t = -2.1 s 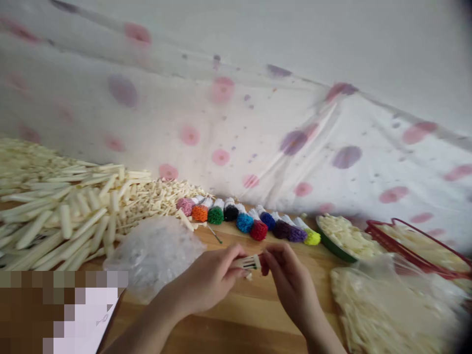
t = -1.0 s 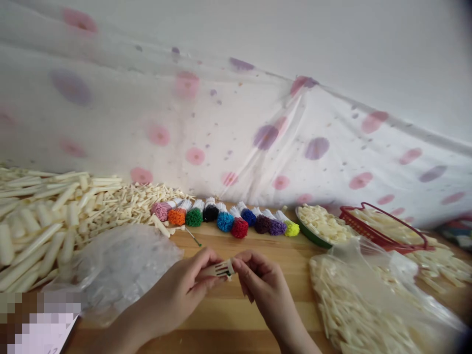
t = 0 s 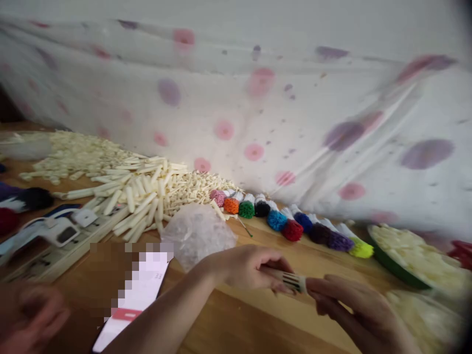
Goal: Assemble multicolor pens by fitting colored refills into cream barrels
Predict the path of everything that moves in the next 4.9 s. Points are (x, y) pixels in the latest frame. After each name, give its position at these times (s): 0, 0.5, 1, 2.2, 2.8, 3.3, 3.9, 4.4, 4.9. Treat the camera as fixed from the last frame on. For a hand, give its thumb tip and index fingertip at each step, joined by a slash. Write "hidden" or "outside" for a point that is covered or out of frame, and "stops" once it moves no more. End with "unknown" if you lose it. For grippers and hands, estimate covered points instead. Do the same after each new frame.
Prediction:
cream slotted pen barrel: (289, 281) (293, 271) (293, 272) (291, 261) (292, 264) (295, 271) (302, 278) (309, 283) (310, 287)
left hand: (287, 295)/(297, 284) (291, 283)/(297, 270) (298, 279)/(302, 271) (276, 259)/(292, 251) (299, 271)/(299, 264) (306, 283)/(304, 272) (305, 290)/(315, 282) (308, 294)/(325, 289) (306, 295)/(324, 296)

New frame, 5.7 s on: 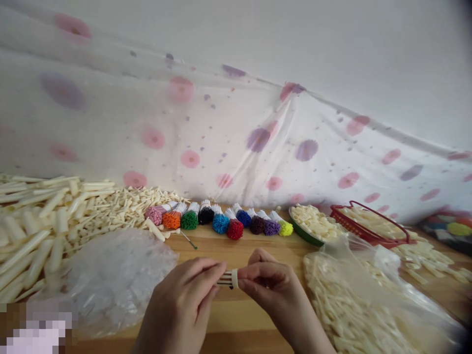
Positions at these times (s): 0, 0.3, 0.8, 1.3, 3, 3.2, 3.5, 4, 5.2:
cream slotted pen barrel: (226, 279) (227, 280) (225, 276) (220, 270) (211, 278) (210, 275) (208, 269) (203, 260) (215, 255)
left hand: (207, 281)/(226, 267) (210, 284)/(228, 270) (208, 280)/(223, 265) (201, 272)/(218, 257) (223, 273)/(218, 269) (223, 270)/(217, 263) (221, 263)/(214, 259) (214, 258)/(208, 255) (225, 243)/(220, 242)
right hand: (236, 277)/(233, 284) (236, 278)/(233, 282) (232, 274)/(229, 280) (235, 272)/(227, 272) (275, 256)/(261, 258) (298, 237)/(288, 247) (272, 227)/(277, 242) (244, 209)/(245, 207) (241, 214)/(241, 211)

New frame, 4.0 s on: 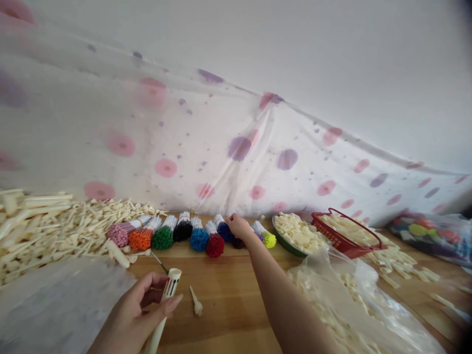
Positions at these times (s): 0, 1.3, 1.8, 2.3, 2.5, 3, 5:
cream slotted pen barrel: (167, 297) (184, 288) (185, 275) (186, 260) (154, 280) (115, 312) (158, 322)
blue pen refill: hidden hidden hidden (221, 253) (197, 274) (169, 290) hidden
left hand: (181, 294)/(175, 288) (197, 272)/(192, 269) unknown
right hand: (225, 222)/(227, 220) (222, 228)/(223, 224) (227, 227)/(228, 225) (237, 263)/(231, 263) (222, 273)/(214, 285) (204, 291)/(200, 291) unknown

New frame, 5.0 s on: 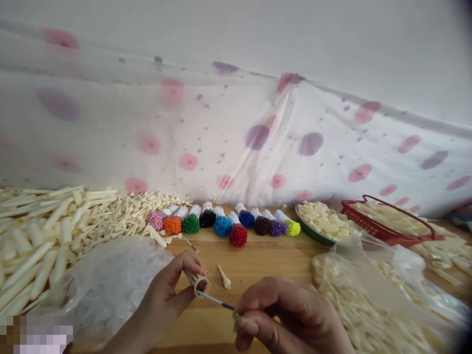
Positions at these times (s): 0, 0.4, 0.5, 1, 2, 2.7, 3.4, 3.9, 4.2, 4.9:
cream slotted pen barrel: (197, 282) (198, 279) (199, 278) (200, 279) (200, 277) (200, 277) (205, 281) stops
blue pen refill: hidden (213, 295) (212, 294) (217, 275) (214, 268) (213, 270) hidden hidden hidden hidden
left hand: (204, 282)/(200, 281) (205, 279)/(200, 279) (207, 281)/(202, 279) (209, 284)/(209, 278) (205, 282)/(208, 277) (207, 283)/(209, 276) (200, 289)/(209, 276) (205, 293)/(216, 276) (202, 293)/(216, 275) (191, 288)/(206, 271)

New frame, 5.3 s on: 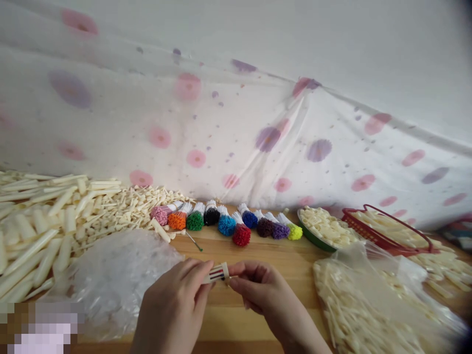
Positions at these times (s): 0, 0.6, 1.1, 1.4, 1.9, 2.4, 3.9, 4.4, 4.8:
cream slotted pen barrel: (215, 273) (213, 273) (213, 273) (216, 274) (213, 269) (213, 272) (207, 263) (209, 263) (212, 263)
left hand: (199, 278)/(211, 265) (200, 277)/(212, 268) (199, 277)/(213, 268) (200, 277)/(214, 267) (200, 273)/(211, 263) (201, 277)/(211, 265) (219, 267)/(211, 260) unknown
right hand: (225, 280)/(221, 280) (227, 284)/(220, 273) (230, 283)/(221, 273) (225, 282)/(222, 277) (221, 277)/(223, 273) (225, 285)/(217, 274) (265, 219)/(268, 218) (265, 222)/(266, 222) (267, 220)/(268, 218)

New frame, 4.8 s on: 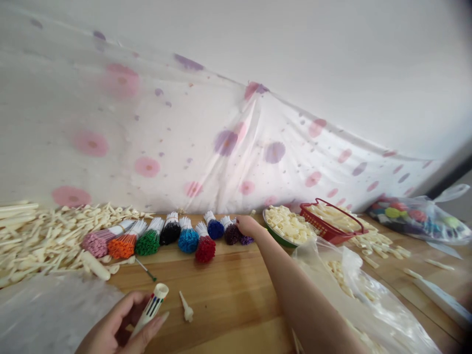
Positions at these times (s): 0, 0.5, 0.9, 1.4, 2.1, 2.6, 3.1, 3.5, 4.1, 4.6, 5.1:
cream slotted pen barrel: (156, 305) (161, 304) (219, 239) (195, 253) (130, 293) (93, 322) (133, 318) (143, 327) (139, 338) (138, 344) (143, 334)
brown pen refill: hidden hidden hidden hidden (180, 290) (156, 298) (197, 275) (191, 317) (174, 351) outside (173, 344)
right hand: (234, 228)/(235, 225) (230, 224)/(231, 220) (228, 226)/(230, 222) (230, 229)/(231, 226) (196, 282)/(202, 291) (185, 288)/(178, 285) (232, 271)/(231, 267) (235, 304)/(235, 301) (215, 336)/(219, 334) outside (210, 335)/(214, 334)

